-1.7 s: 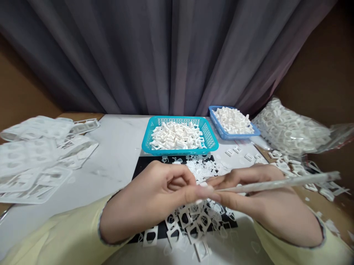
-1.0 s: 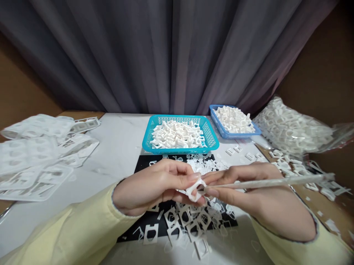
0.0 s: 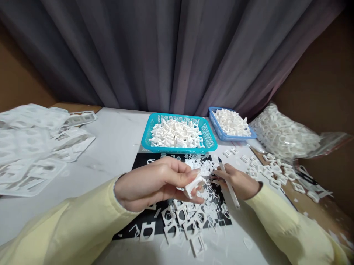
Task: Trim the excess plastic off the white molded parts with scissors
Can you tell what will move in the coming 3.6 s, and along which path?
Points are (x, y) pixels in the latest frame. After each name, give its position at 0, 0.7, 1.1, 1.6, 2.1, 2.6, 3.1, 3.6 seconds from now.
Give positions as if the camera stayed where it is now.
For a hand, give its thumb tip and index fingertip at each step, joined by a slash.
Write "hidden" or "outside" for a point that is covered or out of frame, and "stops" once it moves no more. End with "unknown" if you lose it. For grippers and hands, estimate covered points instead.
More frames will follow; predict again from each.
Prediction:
white molded plastic part: (194, 185) (192, 189) (195, 194) (195, 195) (197, 197) (198, 198) stops
white-handled craft knife: (228, 183) (264, 192) (290, 217) (279, 215) (285, 214) (281, 218) stops
small red-handled scissors: (217, 177) (234, 170) (238, 203) (226, 197) (229, 195) (228, 199) stops
left hand: (203, 177)/(194, 191) (206, 182)/(190, 196) (208, 190)/(194, 201) (207, 190)/(193, 201) (205, 196)/(194, 203) (204, 197)/(195, 203) (204, 197)/(194, 203) (206, 198)/(193, 205)
right hand: (214, 180)/(212, 174) (238, 173)/(228, 167) (242, 216)/(241, 190) (236, 214)/(229, 188) (238, 202)/(233, 189) (239, 205)/(232, 194) (238, 205)/(233, 191) (235, 205)/(229, 195)

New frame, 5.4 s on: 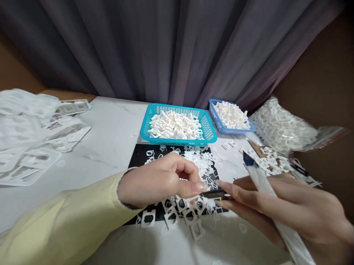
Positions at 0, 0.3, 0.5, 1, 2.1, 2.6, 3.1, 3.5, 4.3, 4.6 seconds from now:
white molded plastic part: (199, 194) (198, 194) (199, 194) (195, 197) (193, 201) (190, 201) (190, 202) (190, 202) (189, 204) (191, 201)
white-handled craft knife: hidden (292, 206) hidden hidden (274, 209) (272, 208) (269, 207) (267, 207) (273, 205) (274, 205)
small red-handled scissors: hidden (231, 191) hidden hidden (218, 195) (217, 195) (215, 196) (215, 196) (216, 194) (217, 193)
left hand: (221, 189)/(195, 199) (211, 193)/(190, 197) (213, 193)/(192, 195) (210, 190)/(191, 199) (210, 190)/(188, 200) (208, 192)/(189, 199) (208, 194)/(188, 201) (211, 196)/(189, 203) (209, 193)/(189, 200) (209, 191)/(192, 200)

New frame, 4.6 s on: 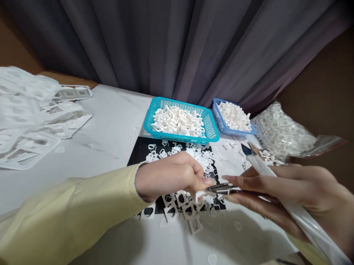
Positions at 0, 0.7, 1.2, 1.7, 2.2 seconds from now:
right hand: (242, 195)/(229, 184) (236, 199)/(227, 184) stops

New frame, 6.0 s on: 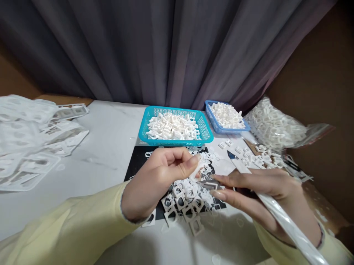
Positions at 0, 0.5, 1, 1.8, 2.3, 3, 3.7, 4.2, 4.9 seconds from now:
white molded plastic part: (196, 169) (194, 169) (193, 167) (195, 167) (202, 165) (212, 156) (202, 150) (202, 151) (202, 155)
white-handled craft knife: (271, 204) (269, 202) (266, 204) (295, 197) (261, 177) (289, 177) (250, 153) (269, 167) (269, 179)
small red-handled scissors: (218, 185) (217, 184) (216, 183) (239, 168) (218, 156) (247, 154) (223, 141) (234, 140) (224, 160)
left hand: (202, 156)/(186, 175) (201, 157)/(187, 175) (197, 155)/(186, 173) (204, 154)/(203, 172) (212, 152)/(210, 178) (211, 162)/(209, 153) (204, 147)/(201, 147) (203, 146)/(197, 150) (204, 147)/(201, 154)
right hand: (220, 196)/(214, 184) (220, 196)/(215, 184) (217, 193)/(213, 182) (234, 177)/(233, 160) (204, 170)/(212, 169) (220, 157)/(219, 160) (208, 144)/(209, 157) (220, 147)/(223, 136) (227, 177)/(229, 153)

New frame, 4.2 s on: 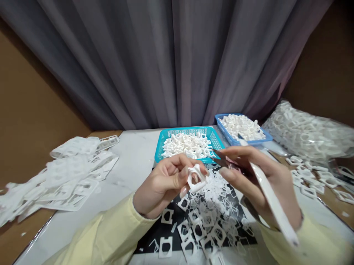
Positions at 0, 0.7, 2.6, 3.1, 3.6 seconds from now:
white-handled craft knife: (269, 194) (272, 209) (269, 208) (265, 209) (263, 211)
small red-handled scissors: (230, 163) (222, 185) (218, 183) stops
left hand: (196, 173)/(193, 177) (197, 175)/(195, 181) (194, 175)/(198, 185) stops
right hand: (217, 172)/(221, 159) (229, 204)/(224, 178) (224, 190)/(225, 181) (227, 191)/(216, 178) (222, 203)/(214, 180)

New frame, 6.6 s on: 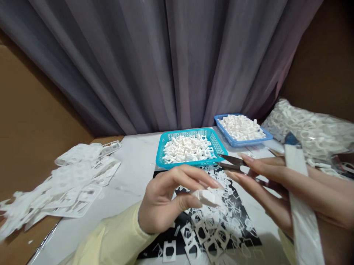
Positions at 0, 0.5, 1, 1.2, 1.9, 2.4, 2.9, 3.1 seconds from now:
white molded plastic part: (206, 197) (207, 187) (205, 180) (192, 156) hidden hidden hidden hidden
white-handled craft knife: hidden (290, 203) (277, 203) (255, 197) (232, 195) (193, 211) (208, 211) (217, 200)
small red-handled scissors: hidden (244, 165) (243, 170) (233, 178) (217, 191) (219, 208) hidden hidden
white molded plastic part: hidden hidden hidden hidden hidden (179, 203) (195, 195) (198, 186)
left hand: (199, 199)/(205, 193) (202, 194)/(206, 185) (202, 192)/(201, 191) (189, 160)/(187, 162) outside (185, 264)/outside (182, 193)/(182, 200) (194, 172)/(197, 186)

